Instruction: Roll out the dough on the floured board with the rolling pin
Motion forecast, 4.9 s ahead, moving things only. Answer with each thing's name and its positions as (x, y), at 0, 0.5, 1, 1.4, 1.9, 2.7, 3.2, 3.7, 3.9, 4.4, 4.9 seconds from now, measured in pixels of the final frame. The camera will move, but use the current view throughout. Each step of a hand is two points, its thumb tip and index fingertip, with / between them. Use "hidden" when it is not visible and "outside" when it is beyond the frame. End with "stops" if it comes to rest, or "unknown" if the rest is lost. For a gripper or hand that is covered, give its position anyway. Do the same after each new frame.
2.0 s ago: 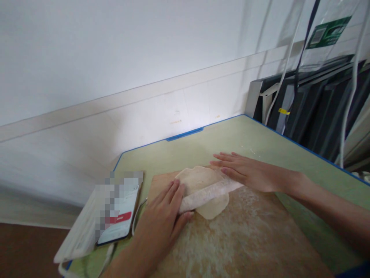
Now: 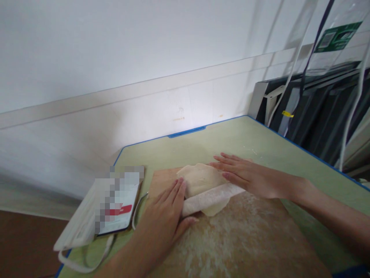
floured wooden rolling pin: (203, 200) (204, 204) (206, 209) (206, 209) (205, 208) (205, 207) (202, 210) (202, 212) (197, 198) stops
left hand: (195, 218)/(187, 186) (196, 223)/(191, 187) (201, 228)/(190, 187) (200, 227)/(190, 186) (198, 224)/(191, 187) (197, 222)/(192, 188) (195, 223)/(192, 191) (193, 228)/(193, 197) (188, 223)/(188, 193) (186, 217)/(186, 193) (176, 205)/(181, 189)
right hand: (224, 179)/(209, 166) (225, 188)/(209, 172) (224, 191)/(208, 172) (222, 193)/(207, 172) (219, 186)/(207, 165) (221, 188)/(207, 170) (221, 184)/(214, 176) (222, 186)/(223, 188) (209, 173)/(216, 176) (188, 169)/(186, 157) (196, 171)/(195, 162)

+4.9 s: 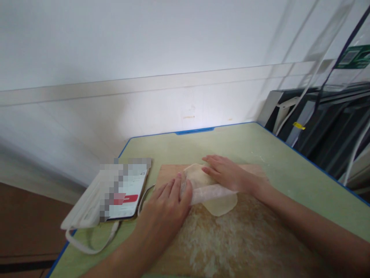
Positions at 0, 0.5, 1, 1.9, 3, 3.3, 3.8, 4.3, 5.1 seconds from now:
floured wooden rolling pin: (201, 195) (202, 205) (209, 218) (199, 189) (200, 206) (199, 210) (198, 203) stops
left hand: (182, 200)/(188, 185) (203, 214)/(194, 191) (201, 226)/(202, 202) (187, 208)/(189, 187) (193, 213)/(189, 189) (196, 219)/(191, 191) (196, 214)/(191, 192) (197, 210)/(190, 190) (195, 211)/(191, 194)
right hand: (203, 169)/(201, 160) (212, 188)/(203, 172) (236, 226)/(219, 202) (209, 162)/(202, 151) (232, 234)/(217, 203) (235, 235)/(218, 210) (218, 190)/(209, 171) (229, 217)/(213, 189) (220, 195)/(212, 174)

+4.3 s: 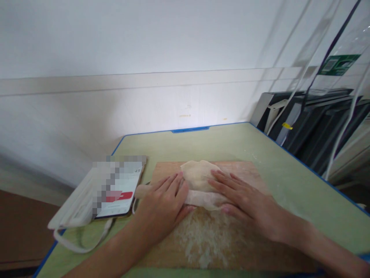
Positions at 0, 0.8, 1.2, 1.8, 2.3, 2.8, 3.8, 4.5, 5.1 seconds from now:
right hand: (224, 210)/(209, 184) (216, 190)/(208, 171) (216, 187)/(209, 171) (217, 188)/(208, 172) (218, 187)/(208, 171) (218, 189)/(209, 172) (219, 189)/(210, 173) (224, 198)/(211, 178) (232, 198)/(214, 187)

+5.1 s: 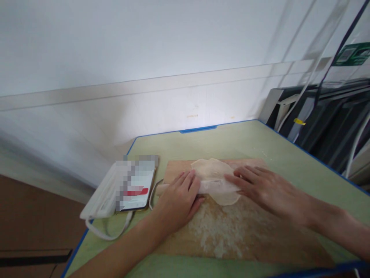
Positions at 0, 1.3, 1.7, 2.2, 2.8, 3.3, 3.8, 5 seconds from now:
floured wooden rolling pin: (207, 187) (206, 191) (208, 201) (213, 205) (213, 189) (215, 195) (218, 206) (227, 187)
left hand: (201, 198)/(200, 181) (210, 198)/(199, 181) (215, 209)/(201, 191) (210, 213)/(201, 199) (201, 202)/(198, 198) (203, 206)/(196, 200) (209, 221)/(197, 210) (223, 157)/(216, 154)
right hand: (243, 192)/(225, 183) (234, 208)/(222, 178) (239, 225)/(223, 193) (245, 205)/(232, 194) (235, 181)/(223, 164) (232, 170)/(223, 161) (251, 194)/(237, 172) (256, 215)/(244, 187)

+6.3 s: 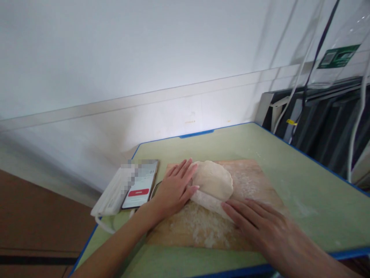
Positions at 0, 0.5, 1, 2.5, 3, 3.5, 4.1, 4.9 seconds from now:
floured wooden rolling pin: (210, 203) (223, 177) (221, 158) (213, 173) (211, 180) (210, 175) (213, 178) (217, 192)
left hand: (196, 187)/(198, 167) (172, 173)/(174, 168) (192, 166)/(192, 163) (174, 155)/(174, 154) (200, 176)/(201, 171) (200, 166)/(199, 167) (204, 175)/(202, 164) (213, 201)/(208, 173)
right hand: (251, 229)/(221, 210) (244, 160)/(238, 161) (243, 166)/(235, 165) (232, 169)/(234, 167) (227, 176)/(218, 161) (222, 169)/(216, 160) (227, 175)/(220, 161) (239, 205)/(229, 176)

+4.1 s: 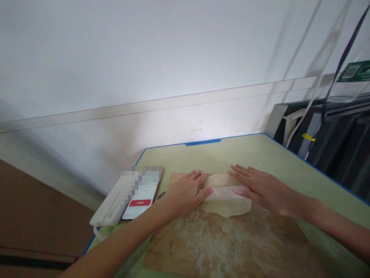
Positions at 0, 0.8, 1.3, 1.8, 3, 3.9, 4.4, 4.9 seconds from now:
floured wooden rolling pin: (221, 194) (225, 212) (226, 213) (225, 205) (233, 214) (230, 204) (230, 210) (228, 214)
left hand: (212, 190)/(208, 176) (221, 223)/(215, 188) (218, 218)/(214, 190) (217, 203)/(213, 178) (217, 206)/(213, 182) (215, 184)/(209, 172) (218, 199)/(211, 181) (218, 208)/(212, 187)
right hand: (237, 192)/(228, 175) (251, 229)/(240, 194) (251, 235)/(242, 196) (248, 218)/(232, 188) (258, 233)/(241, 197) (245, 195)/(235, 177) (247, 207)/(235, 182) (245, 212)/(235, 186)

